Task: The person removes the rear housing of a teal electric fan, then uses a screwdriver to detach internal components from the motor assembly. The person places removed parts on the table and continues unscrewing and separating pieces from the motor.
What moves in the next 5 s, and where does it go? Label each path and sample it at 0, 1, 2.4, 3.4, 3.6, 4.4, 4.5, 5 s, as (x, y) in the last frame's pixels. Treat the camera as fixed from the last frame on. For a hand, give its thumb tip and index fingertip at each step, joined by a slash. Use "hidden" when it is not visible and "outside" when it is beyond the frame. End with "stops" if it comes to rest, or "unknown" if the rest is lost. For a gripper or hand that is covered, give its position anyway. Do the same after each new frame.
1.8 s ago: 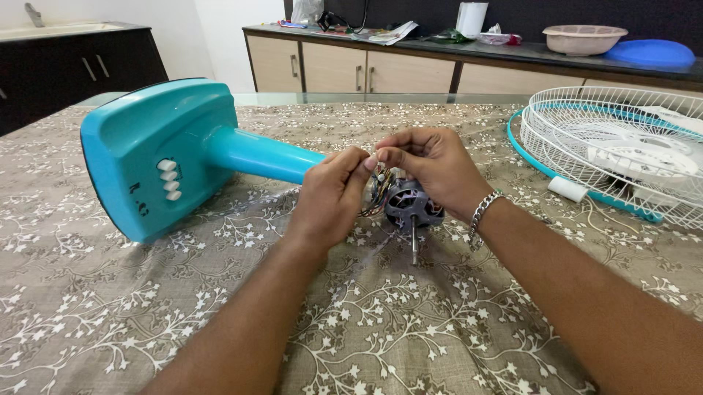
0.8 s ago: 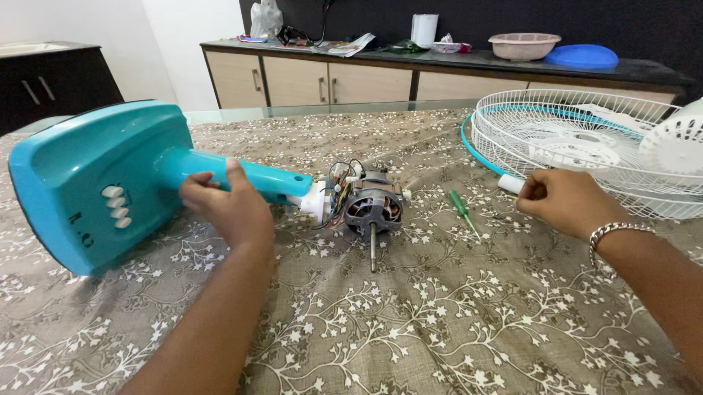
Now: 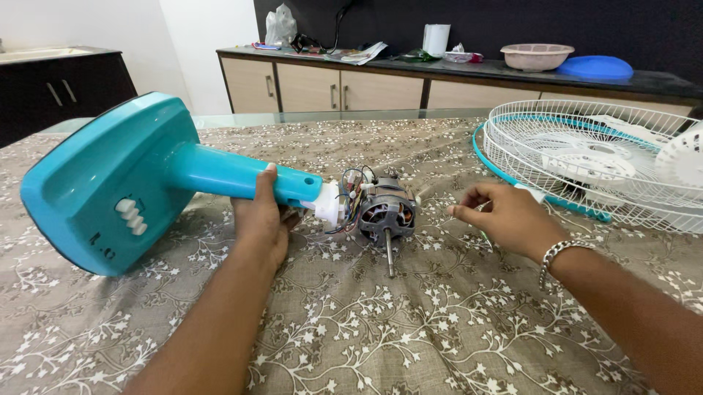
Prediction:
teal fan base with neck: (137, 181) (111, 172) (438, 138) (432, 141) (426, 146) (433, 143) stops
small white plastic knob: hidden (277, 192) (296, 160) (293, 173) (292, 178) (288, 177) (286, 175) (295, 170)
left hand: (272, 170)/(258, 173) (241, 150)/(241, 154) (304, 171)/(293, 142) (317, 194)/(300, 160) (304, 178)/(287, 182) (304, 175)/(289, 175) (300, 168)/(291, 167) (298, 184)/(280, 189)
right hand: (452, 211)/(463, 214) (398, 198)/(409, 175) (489, 145)/(444, 147) (480, 149)/(436, 156) (478, 151)/(434, 157) unknown

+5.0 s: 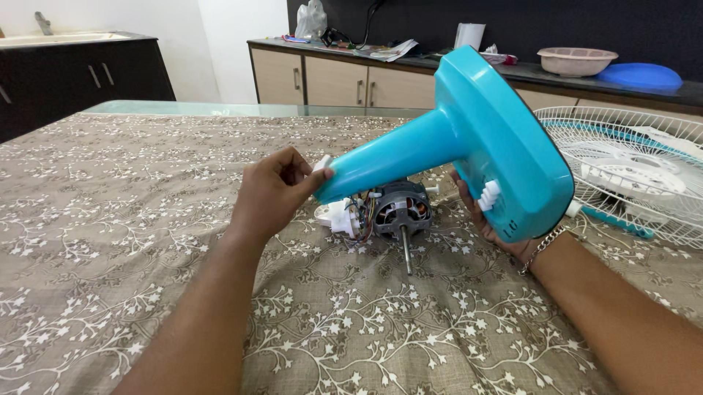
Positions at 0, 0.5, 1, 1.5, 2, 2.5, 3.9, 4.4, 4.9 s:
teal fan base with neck: (477, 144) (467, 145) (469, 144) (474, 145) (472, 144) (439, 129) (139, 172) (134, 177) (132, 176)
small white plastic knob: (322, 165) (318, 171) (313, 172) (308, 173) (301, 161) (260, 154) hidden hidden (361, 140)
left hand: (324, 179)/(306, 183) (326, 181)/(328, 161) (330, 165)/(303, 171) (336, 156)/(314, 183) (317, 161)/(311, 158) (280, 146)/(281, 146) (225, 154)/(221, 161) (195, 165)/(171, 191) (368, 141)/(369, 135)

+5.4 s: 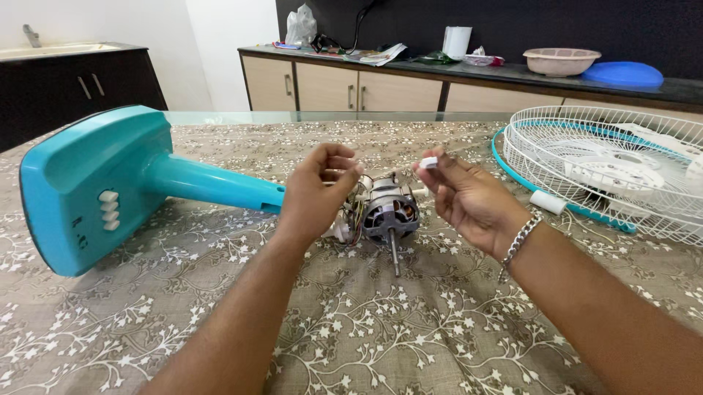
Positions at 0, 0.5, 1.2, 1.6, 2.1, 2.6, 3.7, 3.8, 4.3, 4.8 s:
fan motor assembly: (378, 212) (378, 212) (378, 212) (378, 212) (377, 209) (386, 203) (391, 150) (383, 157) (365, 171) (366, 197)
small white plastic knob: (428, 162) (515, 179) hidden hidden (534, 209) stops
left hand: (360, 170)/(352, 159) (336, 171)/(328, 166) (330, 180)/(324, 178) (352, 237)/(336, 187) (354, 255)/(337, 194) (362, 244)/(357, 178) (419, 189)/(410, 172) (417, 191)/(406, 167) (395, 213)/(380, 173) (368, 236)/(366, 167)
right hand: (444, 156)/(427, 162) (514, 167)/(508, 179) (524, 214)/(521, 206) (458, 198)/(468, 195) (407, 207)/(418, 200) (394, 212)/(406, 216) (419, 189)/(400, 175) (417, 191)/(395, 174) (420, 189)/(422, 175) (474, 227)/(489, 216)

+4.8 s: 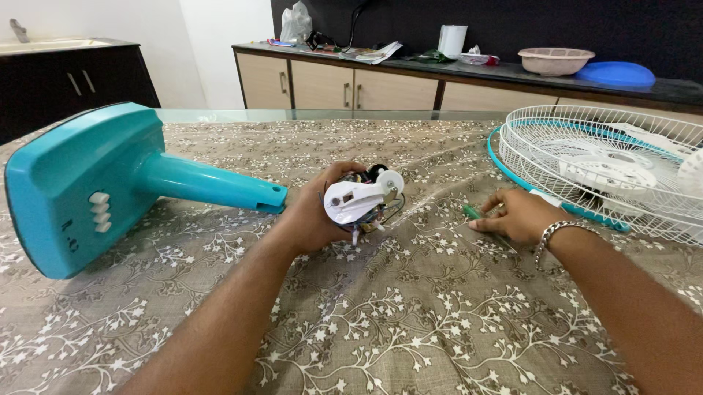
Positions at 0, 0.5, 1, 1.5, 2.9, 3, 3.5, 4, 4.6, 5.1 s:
green screwdriver: (479, 218) (462, 147) (442, 176) (440, 178) (423, 179) (418, 176) (417, 149) (422, 156) (424, 161) (420, 169)
left hand: (365, 238)/(364, 168) (365, 233)/(356, 185) (373, 238)/(365, 178) (373, 239)/(364, 176) (370, 239)/(364, 176) (369, 240)/(363, 175) (364, 230)/(354, 173) (360, 226)/(349, 172) (367, 230)/(358, 171) (366, 230)/(359, 172)
right hand: (471, 229)/(486, 217) (457, 144)/(454, 143) (433, 173)/(440, 167) (433, 179)/(440, 168) (417, 179)/(419, 157) (414, 175)/(418, 146) (413, 144)/(427, 118) (421, 160)/(429, 131) (422, 160)/(431, 134) (416, 169)/(431, 148)

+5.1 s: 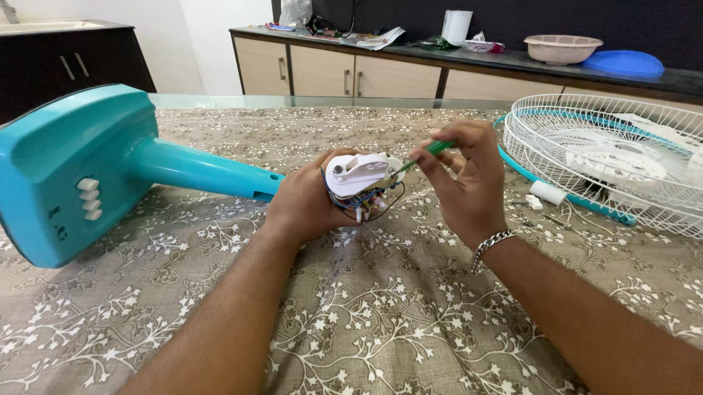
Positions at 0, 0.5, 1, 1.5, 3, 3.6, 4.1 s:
green screwdriver: (422, 156) (421, 152) (436, 148) (434, 154) (409, 188) (448, 163) (511, 184)
right hand: (417, 156)/(433, 134) (414, 161)/(421, 134) (435, 147)/(449, 122) (432, 152)/(446, 133) (402, 196)/(398, 177) (428, 169)/(421, 159) (495, 202)/(505, 205)

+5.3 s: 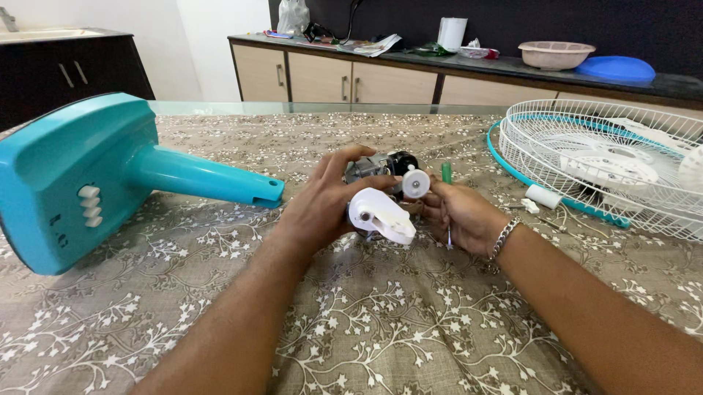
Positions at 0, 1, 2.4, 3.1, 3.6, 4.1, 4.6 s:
fan motor assembly: (383, 193) (362, 180) (362, 182) (362, 181) (358, 173) stops
green screwdriver: (447, 192) (440, 192) (411, 187) (430, 199) (402, 178) (389, 195) (392, 192)
left hand: (381, 219)/(395, 182) (323, 195)/(318, 161) (370, 216)/(368, 168) (360, 210)/(361, 163) (355, 198)/(348, 154) (349, 196)/(339, 149) (352, 194)/(342, 151)
right hand: (433, 176)/(412, 194) (417, 182)/(410, 185) (394, 182)/(389, 182) (436, 159)/(411, 176) (394, 185)/(395, 177) (379, 198)/(388, 194) (380, 198)/(389, 191)

